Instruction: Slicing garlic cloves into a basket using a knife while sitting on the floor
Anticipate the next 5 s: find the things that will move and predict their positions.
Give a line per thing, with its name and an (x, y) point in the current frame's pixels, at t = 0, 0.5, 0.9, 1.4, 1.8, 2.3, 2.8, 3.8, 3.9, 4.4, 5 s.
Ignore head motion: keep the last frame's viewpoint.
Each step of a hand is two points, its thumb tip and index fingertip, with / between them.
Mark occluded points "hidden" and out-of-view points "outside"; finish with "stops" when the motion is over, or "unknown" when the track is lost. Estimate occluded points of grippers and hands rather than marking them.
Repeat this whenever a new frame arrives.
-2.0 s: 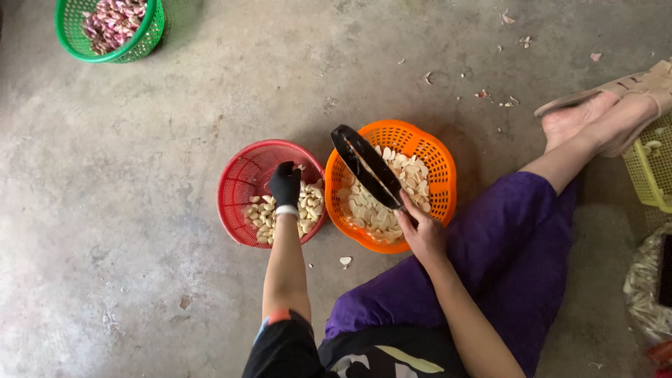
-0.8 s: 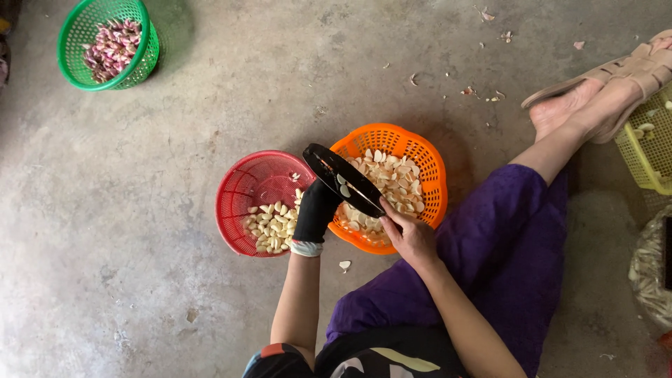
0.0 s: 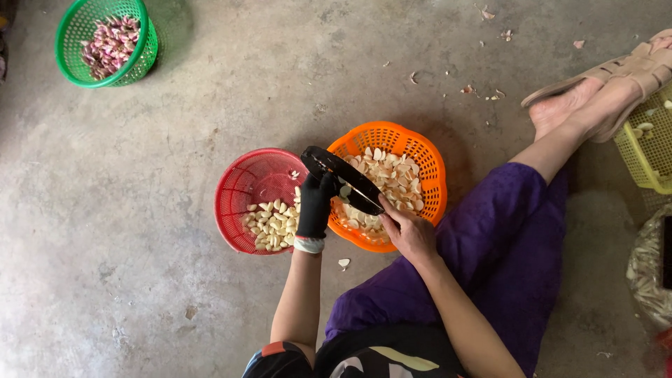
black slotted slicing knife: (343, 181) (349, 174) (353, 172) (358, 165) (361, 165) (364, 158) (325, 195) (343, 178) (344, 177) (342, 180) (358, 170)
peeled garlic clove: (335, 176) (350, 185) hidden hidden hidden hidden hidden hidden hidden hidden hidden
left hand: (333, 170)/(332, 174) (360, 192)/(356, 195) (369, 199)/(366, 193) (348, 257)/(347, 248) (350, 259)/(345, 256) (297, 219)/(295, 213) (319, 195)/(320, 195) (336, 178)/(335, 172) (336, 179)/(335, 174) (321, 171)/(329, 171) (335, 191)/(333, 187)
right hand: (382, 216)/(379, 196) (385, 208)/(395, 186) (390, 211)/(397, 197) (394, 211)/(403, 196) (394, 210)/(404, 197) (395, 205)/(404, 192) (370, 226)/(366, 204) (382, 215)/(382, 194) (383, 215)/(383, 192) (382, 216)/(382, 194) (390, 212)/(397, 187)

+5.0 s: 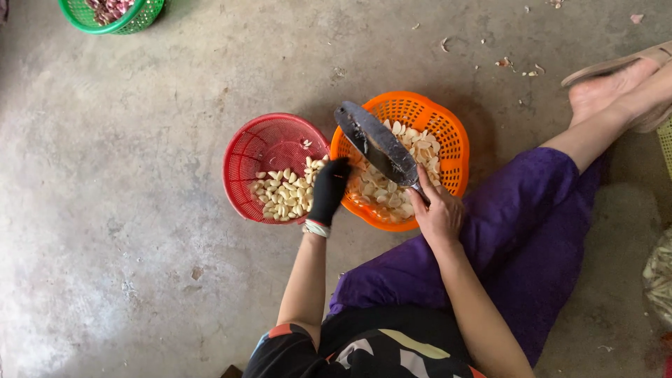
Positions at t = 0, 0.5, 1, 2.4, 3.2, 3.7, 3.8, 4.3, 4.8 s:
black slotted slicing knife: (377, 145) (375, 148) (353, 163) (362, 156) (377, 144) (351, 163) (356, 157) stops
left hand: (349, 165)/(348, 161) (313, 157)/(311, 151) (340, 167)/(341, 163) (347, 151)/(345, 148) (295, 167)/(292, 167) (334, 155)/(335, 158) (346, 168)/(349, 165) (351, 165)/(354, 166) (347, 153)/(346, 153)
right hand: (407, 191)/(418, 166) (408, 193)/(414, 170) (395, 201)/(396, 177) (399, 196)/(403, 173) (407, 190)/(413, 170) (394, 202)/(393, 180) (396, 199)/(396, 177) (400, 196)/(399, 176) (400, 197)/(401, 176)

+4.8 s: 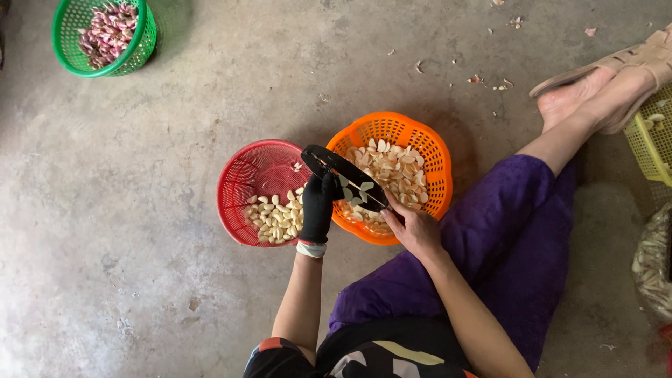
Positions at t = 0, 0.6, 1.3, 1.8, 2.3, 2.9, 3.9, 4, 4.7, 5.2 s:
black slotted slicing knife: (345, 178) (349, 175) (358, 165) (367, 158) (342, 182) (345, 178) (344, 181) (347, 181) (356, 170) (341, 180)
left hand: (333, 175)/(333, 174) (328, 174)/(335, 176) (327, 189)/(326, 182) (286, 199)/(281, 197) (332, 184)/(333, 185) (336, 177)/(335, 180) (331, 180)/(329, 178) (338, 184)/(337, 182) (285, 185)/(279, 184) (329, 186)/(331, 187)
right hand: (387, 212)/(387, 192) (388, 209)/(389, 185) (393, 209)/(402, 196) (394, 205)/(403, 191) (383, 217)/(384, 196) (387, 216)/(387, 195) (383, 214)/(385, 193) (385, 215)/(386, 192) (389, 210)/(392, 191) (382, 216)/(383, 194)

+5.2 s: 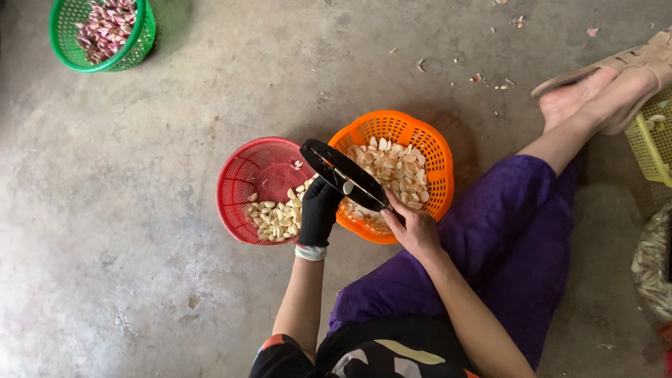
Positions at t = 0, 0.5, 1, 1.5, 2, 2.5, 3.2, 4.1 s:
black slotted slicing knife: (344, 175) (353, 166) (350, 170) (349, 174) (354, 175) (371, 158) (349, 174) (342, 181)
peeled garlic clove: hidden hidden hidden hidden hidden hidden (307, 178) (327, 179)
left hand: (332, 181)/(334, 182) (344, 184)/(348, 184) (341, 166)/(336, 160) (337, 168)/(336, 166) (342, 170)/(342, 167) (265, 183)/(259, 178) (301, 176)/(302, 174) (330, 175)/(335, 179)
right hand: (385, 213)/(386, 190) (390, 207)/(392, 187) (389, 209)/(391, 187) (386, 209)/(389, 187) (388, 211)/(393, 188) (399, 204)/(409, 182) (384, 211)/(386, 193) (386, 214)/(385, 196)

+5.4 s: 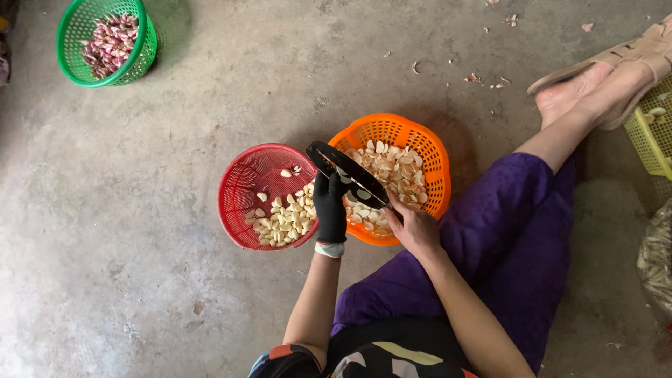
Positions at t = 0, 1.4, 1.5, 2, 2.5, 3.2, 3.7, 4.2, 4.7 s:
black slotted slicing knife: (349, 175) (347, 172) (351, 168) (364, 154) (372, 155) (376, 157) (364, 158) (349, 167) (341, 179)
peeled garlic clove: hidden hidden hidden hidden hidden (307, 194) (319, 186) (318, 175) (333, 186)
left hand: (336, 172)/(325, 161) (347, 176)/(351, 184) (355, 181)/(358, 184) (281, 183)/(282, 170) (299, 186)/(296, 184) (301, 197)/(303, 188) (310, 190)/(317, 177) (309, 178)/(310, 167) (331, 185)/(334, 183)
right hand: (387, 212)/(389, 194) (385, 207)/(390, 183) (386, 205)/(394, 187) (393, 207)/(403, 192) (399, 204)/(407, 191) (406, 200)/(405, 196) (394, 201)/(396, 184) (382, 211)/(386, 192) (379, 218)/(381, 196)

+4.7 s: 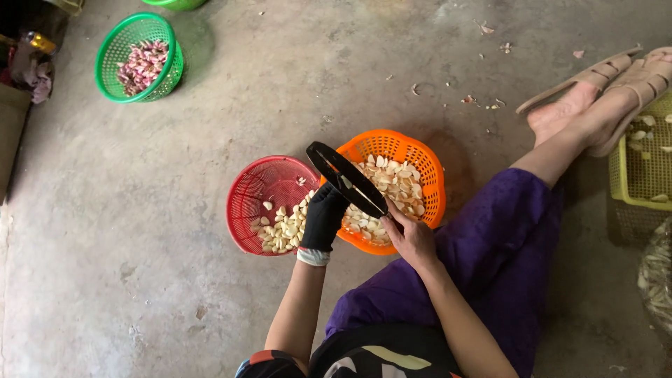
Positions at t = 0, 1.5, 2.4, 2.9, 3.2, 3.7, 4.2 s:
black slotted slicing knife: (348, 181) (353, 182) (381, 163) (367, 172) (356, 180) (344, 190) (345, 190)
peeled garlic clove: (340, 187) (333, 171) hidden hidden hidden hidden hidden
peeled garlic clove: hidden hidden hidden hidden (297, 183) (326, 186) (331, 187)
left hand: (338, 185)/(341, 184) (335, 171)/(335, 172) (298, 192)/(299, 190) (266, 205)/(270, 206) (293, 185)/(291, 182) (332, 187)/(335, 187) (354, 198)/(349, 191)
right hand: (383, 219)/(386, 199) (387, 220)/(390, 198) (402, 216)/(412, 203) (395, 218)/(404, 204) (388, 220)/(391, 204) (383, 225)/(387, 208) (384, 226)/(387, 209)

